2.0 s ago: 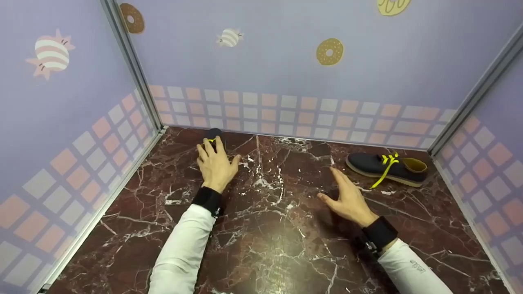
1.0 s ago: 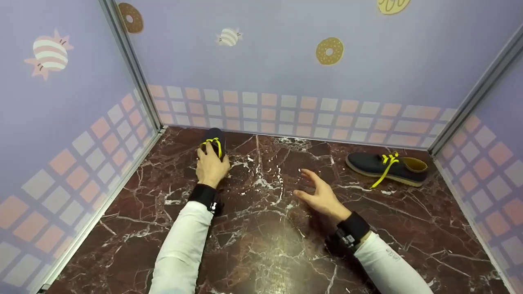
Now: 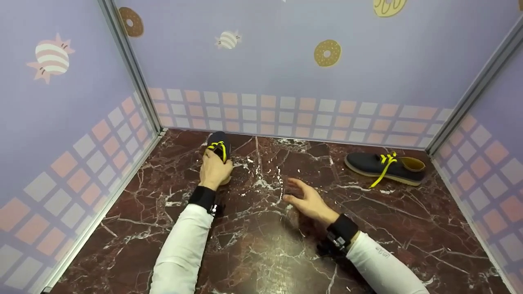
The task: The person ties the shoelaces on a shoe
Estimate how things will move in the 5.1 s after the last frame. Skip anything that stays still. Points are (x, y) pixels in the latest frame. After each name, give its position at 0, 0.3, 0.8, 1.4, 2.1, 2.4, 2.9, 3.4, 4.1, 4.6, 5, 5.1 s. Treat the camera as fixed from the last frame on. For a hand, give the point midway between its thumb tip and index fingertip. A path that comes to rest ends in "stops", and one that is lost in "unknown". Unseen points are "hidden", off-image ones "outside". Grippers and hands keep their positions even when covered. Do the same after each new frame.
dark shoe with yellow laces: (218, 155) (220, 157) (228, 160) (233, 164) (242, 167) (248, 170) (258, 173) (263, 175) (282, 179) (287, 181) (290, 185) (292, 188)
left hand: (215, 151) (219, 153) (230, 160) (237, 165) (245, 168) (251, 172) (259, 174) (264, 175) (281, 184) (287, 187) (291, 193) (293, 197)
right hand: (283, 184) (282, 183) (280, 182) (277, 180) (264, 172) (261, 171) (266, 172) (270, 176) (287, 180) (293, 181) (297, 186) (299, 188)

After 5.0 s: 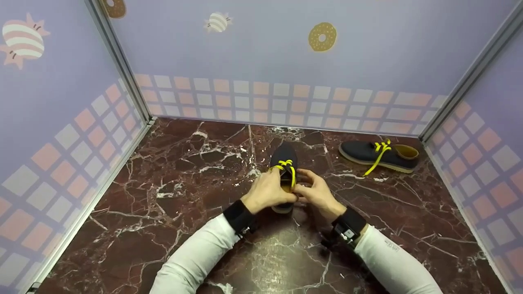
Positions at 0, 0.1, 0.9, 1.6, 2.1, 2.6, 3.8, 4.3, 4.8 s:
dark shoe with yellow laces: (284, 175) (286, 177) (291, 191) (291, 194) stops
left hand: (285, 182) (287, 186) (294, 206) (283, 181) (284, 174) (287, 167) (295, 160) (298, 163) (301, 166)
right hand: (292, 175) (293, 178) (299, 192) (298, 181) (296, 180) (298, 173) (300, 162) (299, 156) (295, 153)

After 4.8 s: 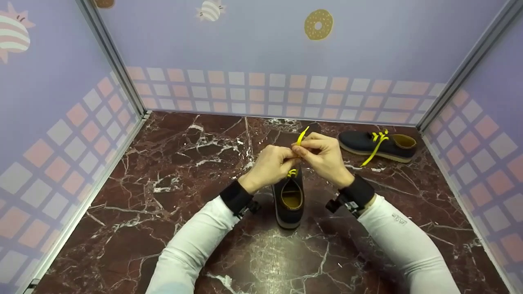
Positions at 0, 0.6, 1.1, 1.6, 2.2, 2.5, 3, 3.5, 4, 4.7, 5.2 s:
left hand: (298, 157) (295, 157) (290, 156) (290, 156) (288, 155) (290, 153) (291, 154) (292, 155) (292, 155) (290, 150) (282, 142)
right hand: (291, 145) (289, 144) (295, 148) (294, 155) (296, 164) (292, 165) (290, 165) (286, 162) (287, 159) (293, 142) (299, 134)

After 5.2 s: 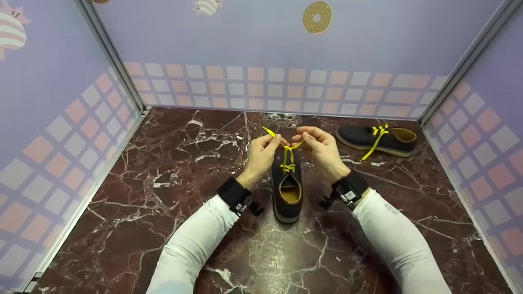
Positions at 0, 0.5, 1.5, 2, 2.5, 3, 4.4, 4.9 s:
left hand: (280, 137) (279, 139) (262, 135) (257, 135) (252, 140) (246, 149) (276, 173) (277, 176)
right hand: (297, 129) (302, 129) (309, 129) (316, 131) (322, 136) (323, 147) (298, 169) (299, 171)

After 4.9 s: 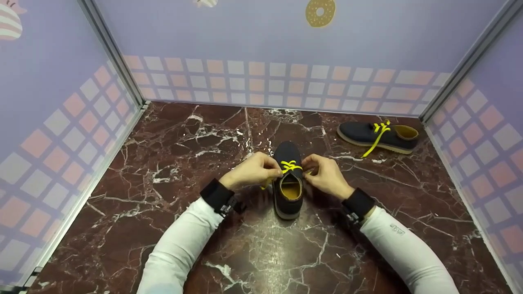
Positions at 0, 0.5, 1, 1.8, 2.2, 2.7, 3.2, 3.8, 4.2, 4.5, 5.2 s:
left hand: (278, 173) (281, 163) (281, 159) (286, 155) stops
right hand: (300, 167) (301, 169) (301, 169) (303, 170) (303, 164) (306, 153) (301, 147) (284, 141) (278, 139) stops

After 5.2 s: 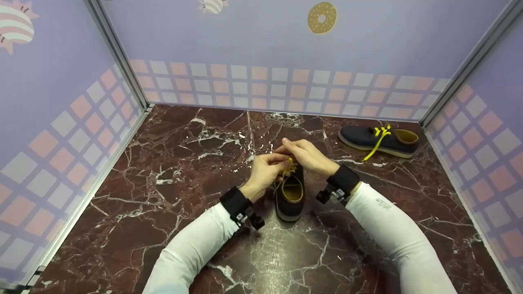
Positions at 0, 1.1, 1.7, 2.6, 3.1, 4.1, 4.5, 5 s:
left hand: (288, 157) (276, 153) (276, 158) (275, 163) (293, 165) (298, 172) (297, 177) (290, 159)
right hand: (277, 143) (288, 156) stops

